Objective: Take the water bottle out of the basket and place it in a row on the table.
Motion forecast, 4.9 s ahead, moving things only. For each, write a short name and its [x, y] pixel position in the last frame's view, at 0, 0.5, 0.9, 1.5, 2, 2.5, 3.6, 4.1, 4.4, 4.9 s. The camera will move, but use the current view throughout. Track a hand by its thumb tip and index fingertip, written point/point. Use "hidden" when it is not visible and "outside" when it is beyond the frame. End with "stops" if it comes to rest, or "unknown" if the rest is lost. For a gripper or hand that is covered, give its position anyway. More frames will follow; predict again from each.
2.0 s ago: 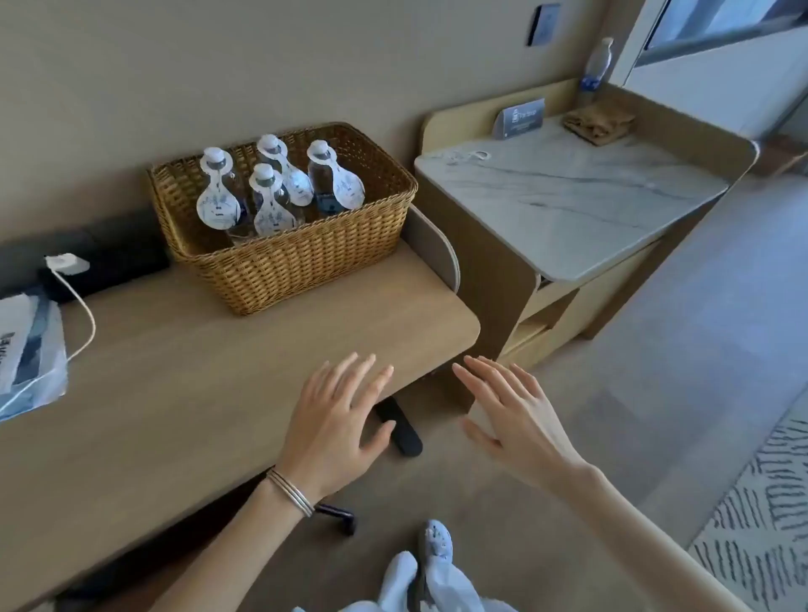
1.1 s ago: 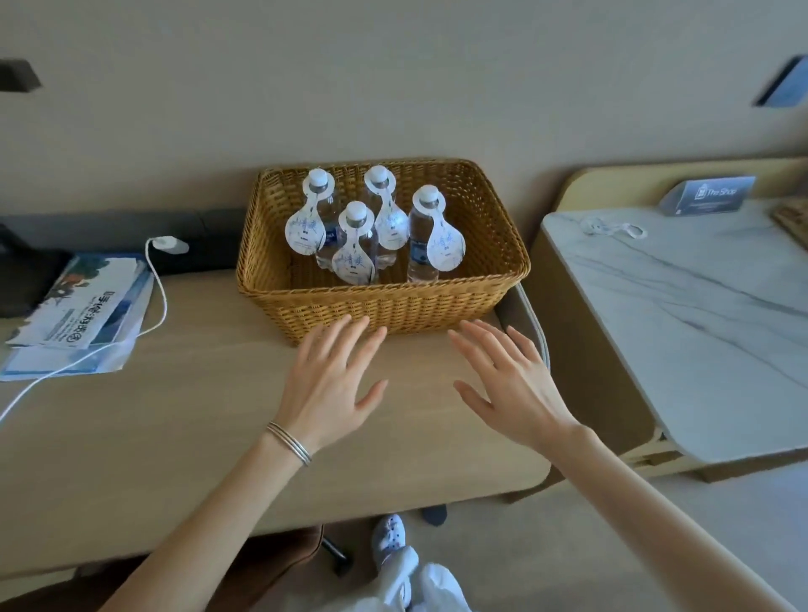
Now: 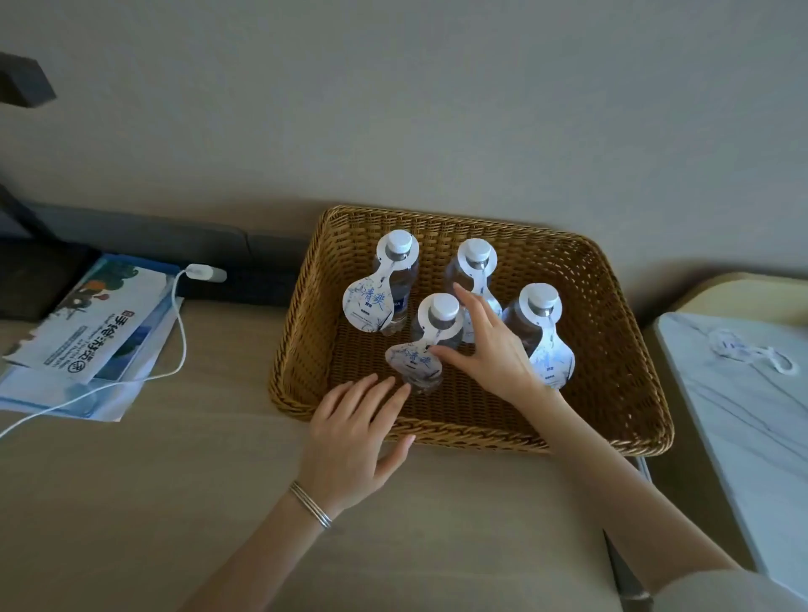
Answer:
clear water bottle with blue label: [434, 341] [438, 337] [439, 343] [435, 341] [440, 343] [562, 382] [575, 512] [578, 514] [580, 506] [580, 506]
white paper bottle neck tag: [417, 357] [422, 358] [425, 362] [420, 355] [427, 352] [550, 415] [569, 527] [577, 543] stops
left hand: [410, 427]/[402, 387] [409, 425]/[401, 388] [409, 426]/[401, 390] [410, 426]/[400, 391] [410, 428]/[400, 393] [408, 428]/[399, 399] [440, 444]/[440, 408] [439, 442]/[441, 408] [435, 443]/[436, 408] [415, 432]/[413, 409]
right hand: [431, 345]/[456, 282] [420, 347]/[443, 287] [422, 356]/[447, 283] [421, 354]/[445, 285] [429, 354]/[443, 286] [552, 416]/[595, 315] [564, 538]/[598, 475] [581, 557]/[617, 448] [625, 517]/[651, 403] [528, 349]/[556, 276]

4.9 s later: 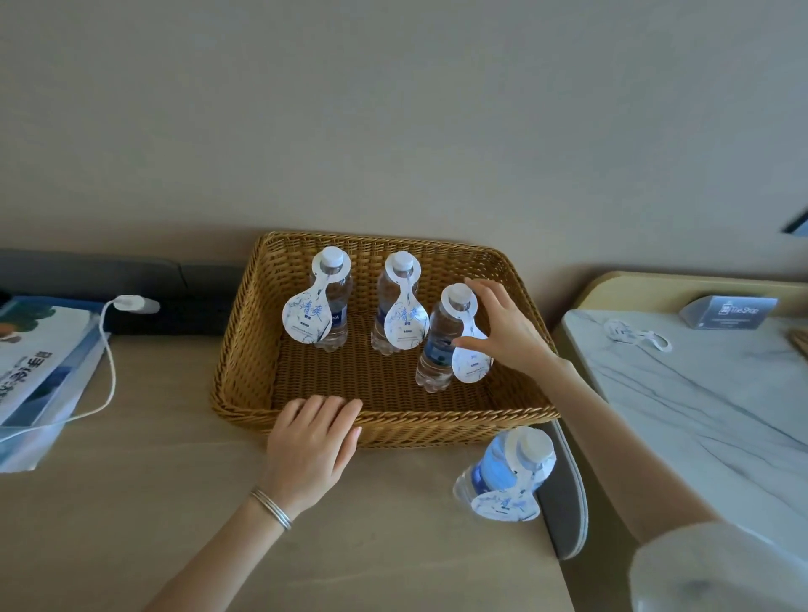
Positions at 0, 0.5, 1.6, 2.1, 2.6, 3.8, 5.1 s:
clear water bottle with blue label: [443, 338] [440, 338] [469, 347] [430, 508] [420, 485] [415, 469] [415, 469]
white paper bottle neck tag: [471, 353] [463, 350] [521, 386] [464, 541] [444, 519] [460, 519] [460, 519]
left hand: [357, 421]/[354, 403] [355, 419]/[357, 401] [352, 422]/[353, 403] [350, 422]/[351, 405] [350, 421]/[350, 403] [324, 419]/[320, 402] [318, 416]/[311, 399]
right hand: [451, 339]/[467, 275] [434, 333]/[444, 278] [467, 356]/[500, 251] [417, 525]/[426, 447] [410, 493]/[425, 425] [387, 304]/[402, 248] [384, 302]/[393, 243]

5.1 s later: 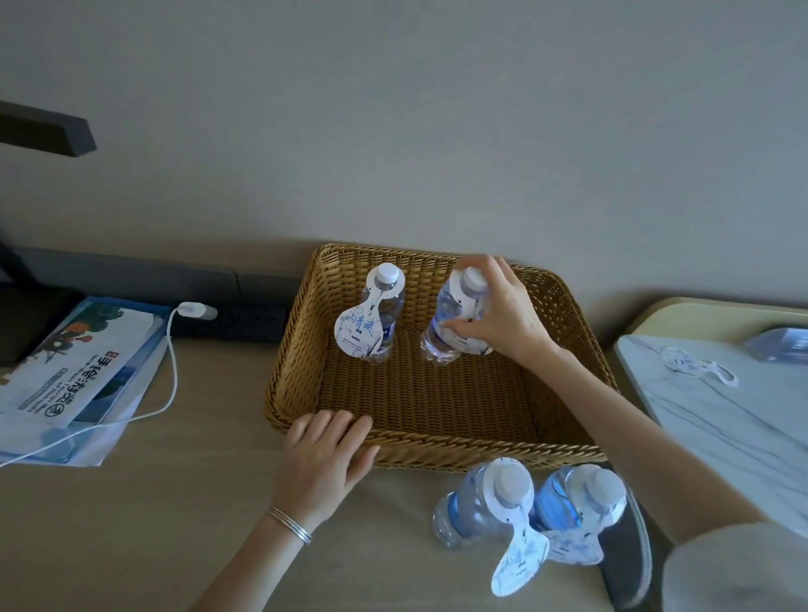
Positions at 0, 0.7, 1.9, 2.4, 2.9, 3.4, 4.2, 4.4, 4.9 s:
clear water bottle with blue label: [454, 315] [466, 588] [417, 535] stops
clear water bottle with blue label: [380, 313] [380, 313] [380, 313] [380, 313] [378, 307] [379, 319] [424, 374] [402, 511] [347, 565]
white paper bottle neck tag: [465, 329] outside outside stops
white paper bottle neck tag: [360, 326] [360, 326] [360, 326] [360, 326] [364, 324] [373, 327] [445, 448] outside outside
left hand: [375, 437]/[367, 418] [351, 461]/[347, 422] [338, 436]/[343, 418] [340, 436]/[348, 420] [340, 433]/[347, 414] [340, 432]/[349, 413] [338, 431]/[343, 415] [337, 436]/[341, 418] [339, 453]/[339, 421]
right hand: [446, 324]/[459, 265] outside/[487, 488] [422, 545]/[414, 445] [384, 321]/[398, 264] [355, 308]/[372, 256] [359, 320]/[371, 277] [416, 423]/[468, 290] [406, 604]/[441, 446] outside/[333, 559]

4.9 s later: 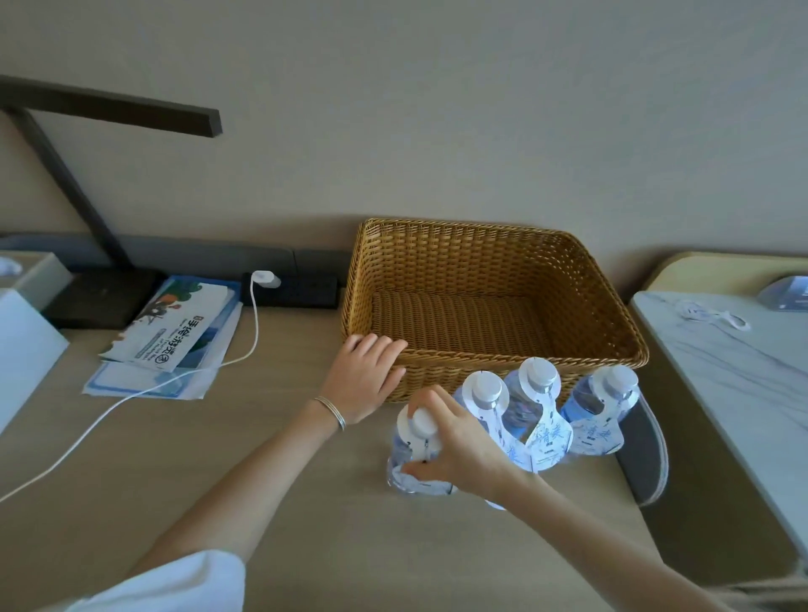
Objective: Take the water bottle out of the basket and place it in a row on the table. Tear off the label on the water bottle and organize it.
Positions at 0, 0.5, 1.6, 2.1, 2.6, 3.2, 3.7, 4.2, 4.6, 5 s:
white paper bottle neck tag: [420, 473] [409, 475] [393, 475] [397, 477] [404, 483] [353, 473] [311, 521] [324, 516] stops
left hand: [402, 363]/[398, 344] [401, 364]/[400, 342] [380, 367]/[389, 343] [374, 470]/[370, 451] [376, 471]/[384, 465] [326, 472]/[330, 472] [304, 563]/[298, 531] [319, 568]/[327, 529] [406, 511]/[406, 487] [473, 474]/[474, 470]
right hand: [403, 472]/[411, 418] [392, 463]/[396, 381] [457, 421]/[463, 371] [481, 430]/[476, 378] [480, 432]/[475, 376] [470, 429]/[474, 378] [418, 452]/[412, 404] [438, 446]/[432, 397] [527, 423]/[520, 378] [536, 419]/[532, 374]

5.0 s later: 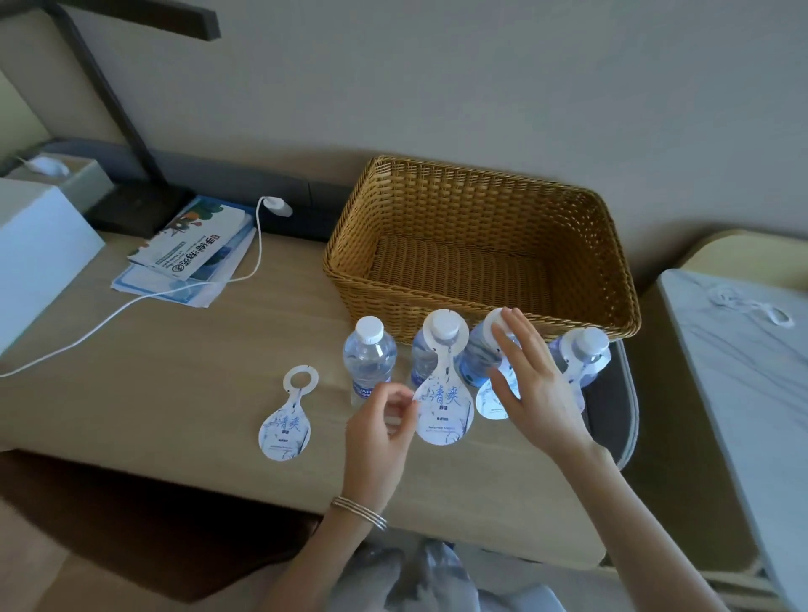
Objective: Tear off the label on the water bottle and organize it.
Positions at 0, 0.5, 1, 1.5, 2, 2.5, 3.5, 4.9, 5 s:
white paper bottle neck tag: [494, 392] [494, 392] [494, 392] [494, 392] [494, 392] [494, 392] [494, 392] [355, 465] [360, 462]
white paper bottle neck tag: [442, 401] [438, 403] [435, 400] [434, 400] [433, 333] [330, 458] [331, 445] [332, 445] [333, 454]
white paper bottle neck tag: [287, 425] [287, 425] [287, 425] [287, 423] [312, 434] [302, 438] [330, 442] [330, 442] [331, 452]
left hand: [415, 404]/[413, 399] [407, 400]/[411, 395] [399, 408]/[401, 404] [297, 458]/[297, 440] [293, 474]/[318, 452] [266, 479]/[289, 465] [311, 474]/[323, 458] [319, 475]/[324, 453] [316, 474]/[318, 462]
right hand: [491, 367]/[496, 322] [496, 370]/[491, 335] [451, 418]/[457, 400] [451, 421]/[456, 408] [452, 360]/[451, 343] [349, 462]/[350, 447] [457, 429]/[451, 426] [395, 474]/[401, 454] [400, 473]/[396, 453]

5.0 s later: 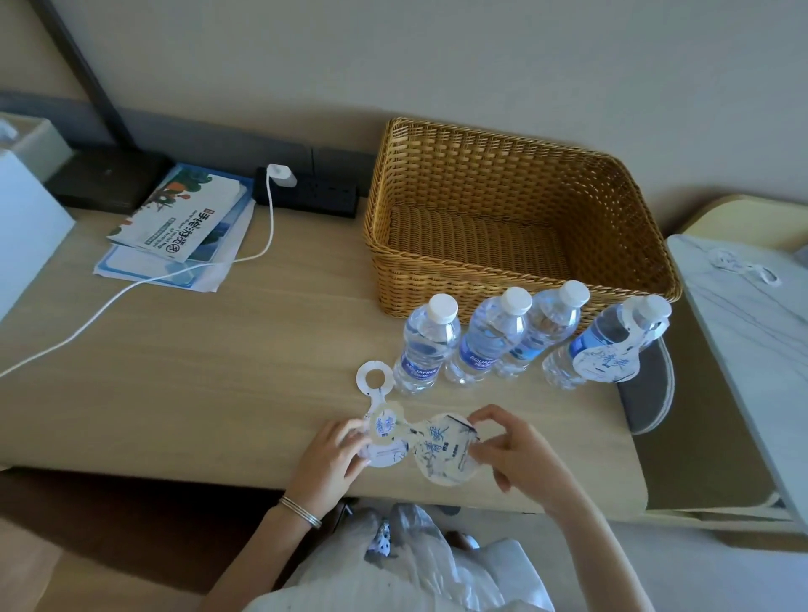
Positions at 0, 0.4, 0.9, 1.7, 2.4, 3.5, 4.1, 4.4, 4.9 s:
white paper bottle neck tag: [611, 358] [611, 358] [611, 358] [611, 358] [604, 354] [421, 421] [410, 441] [394, 440] [385, 430]
white paper bottle neck tag: [436, 444] [390, 418] [380, 432] [419, 437] [423, 438] [406, 445] [404, 451] [389, 445] [380, 432]
white paper bottle neck tag: [383, 437] [380, 443] [385, 436] [423, 439] [426, 439] [414, 450] [407, 454] [393, 449] [384, 434]
white paper bottle neck tag: [380, 435] [377, 443] [383, 436] [426, 440] [431, 441] [413, 453] [405, 455] [391, 449] [383, 435]
left hand: [367, 459]/[369, 446] [367, 459]/[365, 450] [370, 452]/[378, 450] [409, 475]/[423, 464] [405, 473]/[423, 463] [375, 486]/[400, 469] [398, 500]/[403, 468] [394, 495]/[388, 461] [386, 474]/[398, 445]
right hand: [475, 451]/[469, 432] [415, 433]/[421, 422] [423, 438]/[430, 436] [595, 389]/[608, 384] [598, 385]/[600, 394] [449, 435]/[447, 416] [432, 444]/[437, 425] [421, 452]/[416, 431] [437, 454]/[421, 420]

